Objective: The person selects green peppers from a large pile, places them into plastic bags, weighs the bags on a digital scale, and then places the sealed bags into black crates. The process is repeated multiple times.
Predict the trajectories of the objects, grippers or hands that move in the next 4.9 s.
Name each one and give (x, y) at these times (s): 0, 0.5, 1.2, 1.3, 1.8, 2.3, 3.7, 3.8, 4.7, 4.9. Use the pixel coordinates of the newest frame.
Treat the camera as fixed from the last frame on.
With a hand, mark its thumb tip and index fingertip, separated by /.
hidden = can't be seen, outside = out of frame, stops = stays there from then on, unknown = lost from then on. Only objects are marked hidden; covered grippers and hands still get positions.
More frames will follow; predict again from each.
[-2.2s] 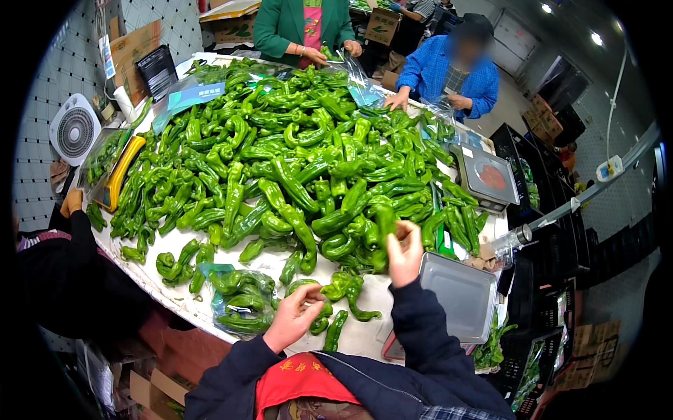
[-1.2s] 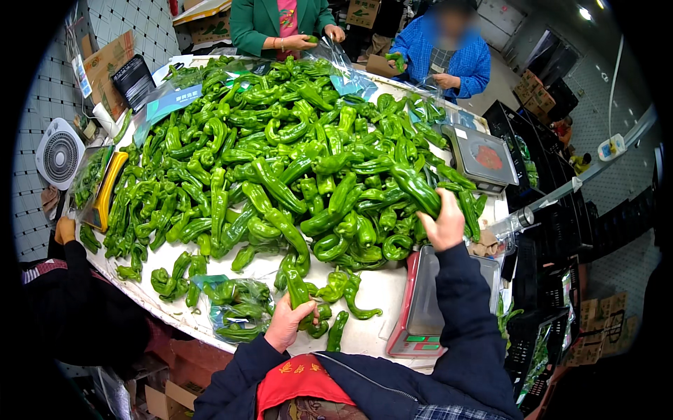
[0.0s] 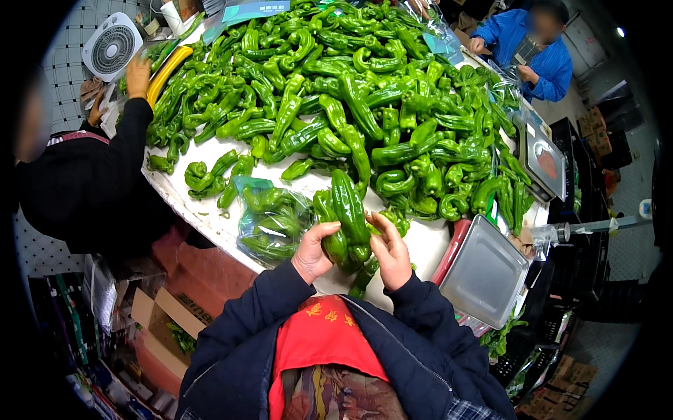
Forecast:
curved green pepper: (330, 231) (328, 232) (327, 236) (322, 232) (311, 232) (310, 232) (313, 241) (313, 241) (298, 232) (298, 232)
large long-stemmed green pepper: (351, 213) (350, 222) (349, 216) (349, 221) (349, 223) (340, 224) (345, 229) (345, 229) (370, 260) (370, 260)
left hand: (334, 226)/(354, 216) (329, 216)/(353, 208) (326, 218)/(352, 209) (320, 216)/(348, 210) (321, 222)/(330, 200) (313, 224)/(327, 200) (314, 226)/(330, 204) (315, 226)/(330, 204) (315, 238)/(324, 219) (317, 237)/(325, 220)
right hand: (371, 241)/(373, 215) (380, 235)/(370, 227) (377, 258)/(372, 259) (383, 258)/(380, 256) (400, 245)/(399, 236) (396, 257)/(395, 249) (368, 268)/(377, 230) (369, 268)/(378, 230) (393, 290)/(401, 255) (390, 291)/(401, 254)

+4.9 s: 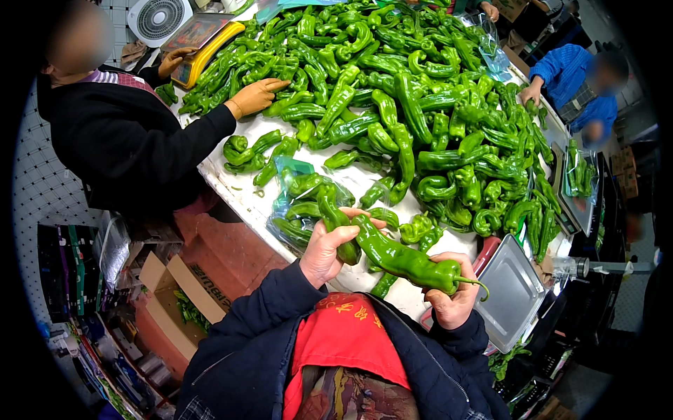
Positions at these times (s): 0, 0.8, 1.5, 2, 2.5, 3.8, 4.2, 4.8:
curved green pepper: (336, 220) (339, 220) (317, 216) (274, 235) (254, 262) (208, 297) (187, 332) (319, 247)
large long-stemmed green pepper: (405, 260) (399, 265) (388, 249) (349, 244) (306, 248) (205, 270) hidden hidden
left hand: (355, 229)/(365, 213) (359, 229)/(363, 218) (333, 225)/(350, 208) (297, 247)/(306, 218) (255, 253)/(263, 242) (191, 291)/(192, 285) (171, 329)/(176, 326) (334, 246)/(341, 239)
right hand: (421, 294)/(436, 259) (404, 305)/(426, 267) (419, 276)/(422, 242) (393, 257)/(395, 224) (356, 220)/(335, 238) (298, 275)/(291, 264) (309, 272)/(303, 266) (413, 221)/(408, 216)

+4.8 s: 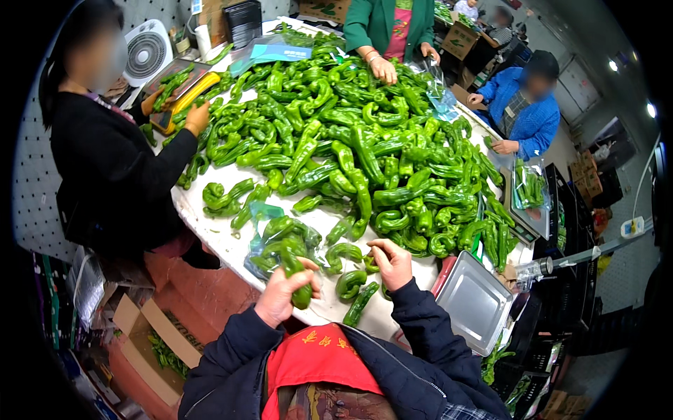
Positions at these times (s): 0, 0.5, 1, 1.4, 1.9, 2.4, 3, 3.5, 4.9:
curved green pepper: (296, 275) (331, 279) (335, 271) (328, 270) (358, 282) (338, 282) hidden hidden hidden
bent green pepper: (421, 176) (422, 155) (399, 245) (343, 265) (361, 264) (344, 253) hidden hidden hidden
straight light green pepper: hidden hidden hidden hidden (391, 170) (391, 170) (391, 170) (387, 162) (309, 242)
long dark green pepper: (367, 155) (367, 155) (367, 155) (367, 155) (367, 155) (367, 155) (367, 155) (367, 155) (383, 149)
left hand: (308, 272)/(313, 268) (345, 280)/(346, 279) (347, 272)/(359, 255) (336, 261)/(347, 247) (336, 270)/(323, 253) (328, 260)/(329, 258) (325, 259)/(329, 255) (329, 267)/(330, 258) (295, 239)/(320, 247)
right hand: (374, 250)/(369, 245) (406, 187)/(407, 170) (408, 239)/(407, 237) (341, 302)/(351, 262) (377, 289)/(370, 267) (336, 290)/(329, 267) (318, 259)/(312, 243) (366, 178)/(375, 162) (392, 170)/(397, 151)

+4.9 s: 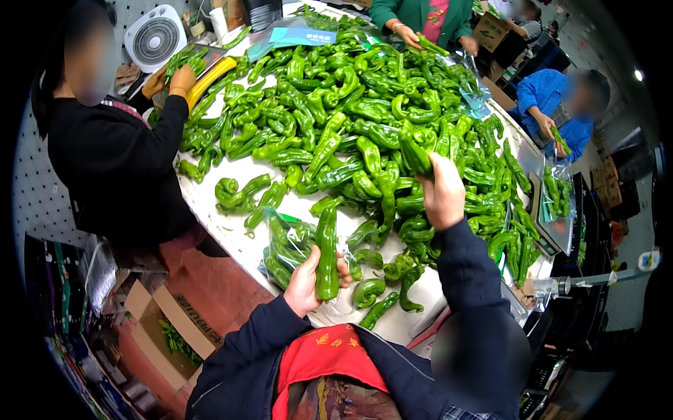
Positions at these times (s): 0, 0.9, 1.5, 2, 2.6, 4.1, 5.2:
straight light green pepper: (327, 252) (320, 271) (145, 345) hidden hidden hidden hidden
long dark green pepper: (414, 153) (353, 258) (346, 262) (357, 288) (372, 290) hidden hidden
thick tapered green pepper: (414, 204) (414, 204) (414, 204) (414, 204) (414, 204) (421, 197) (370, 266)
left hand: (311, 246)/(338, 256) (311, 267)/(332, 265) (147, 342)/(154, 330) (326, 272)/(333, 263) (336, 265)/(334, 264) (345, 270)/(343, 267) (346, 257)/(347, 252)
right hand: (422, 177)/(429, 157) (358, 272)/(362, 245) (354, 269)/(350, 248) (370, 275)/(347, 273) (405, 300)/(382, 289) (403, 211)/(401, 193) (406, 278)/(395, 274)

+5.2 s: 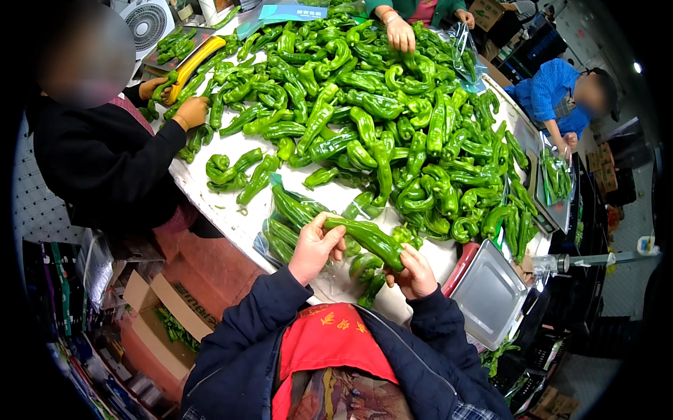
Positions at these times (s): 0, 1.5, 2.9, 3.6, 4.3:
thick tapered green pepper: (368, 238) (312, 202) hidden hidden hidden
clear plastic bag of peppers: (294, 226) (301, 222) (504, 302) (504, 298) (504, 297)
left hand: (343, 229)/(343, 224) (333, 240)/(333, 235) (456, 302)/(471, 289) (467, 295)/(466, 294) (455, 301)/(449, 300)
right hand: (404, 251)/(393, 247) (319, 242)/(314, 218) (459, 346)/(467, 340) (478, 304)/(496, 294) (475, 306)/(488, 293)

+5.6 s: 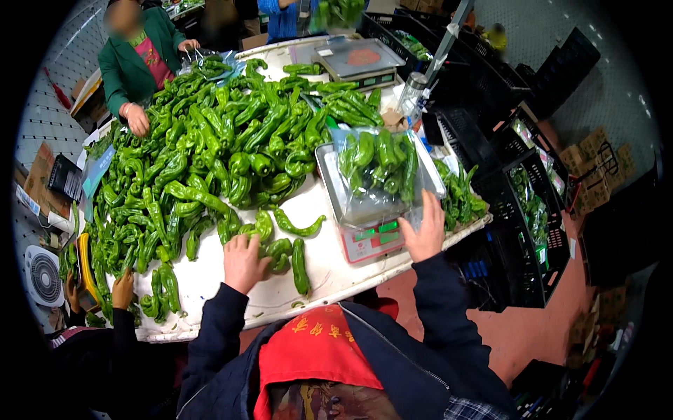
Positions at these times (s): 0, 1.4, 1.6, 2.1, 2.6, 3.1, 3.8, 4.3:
clear plastic bag of peppers: (379, 168) (382, 213) (382, 158) (370, 174) stops
left hand: (267, 260)/(256, 236) (331, 149)/(341, 148) (332, 150)/(343, 141) (331, 234)/(327, 234) (340, 252)/(336, 261) (337, 261)/(340, 265) (338, 236)/(336, 247) (339, 235)/(350, 209)
right hand: (405, 220)/(426, 192) (450, 159)/(437, 153) (457, 155)/(446, 144) (427, 232)/(430, 215) (378, 249)/(373, 242) (342, 256)/(345, 249) (452, 305)/(449, 305) (425, 238)/(434, 209)

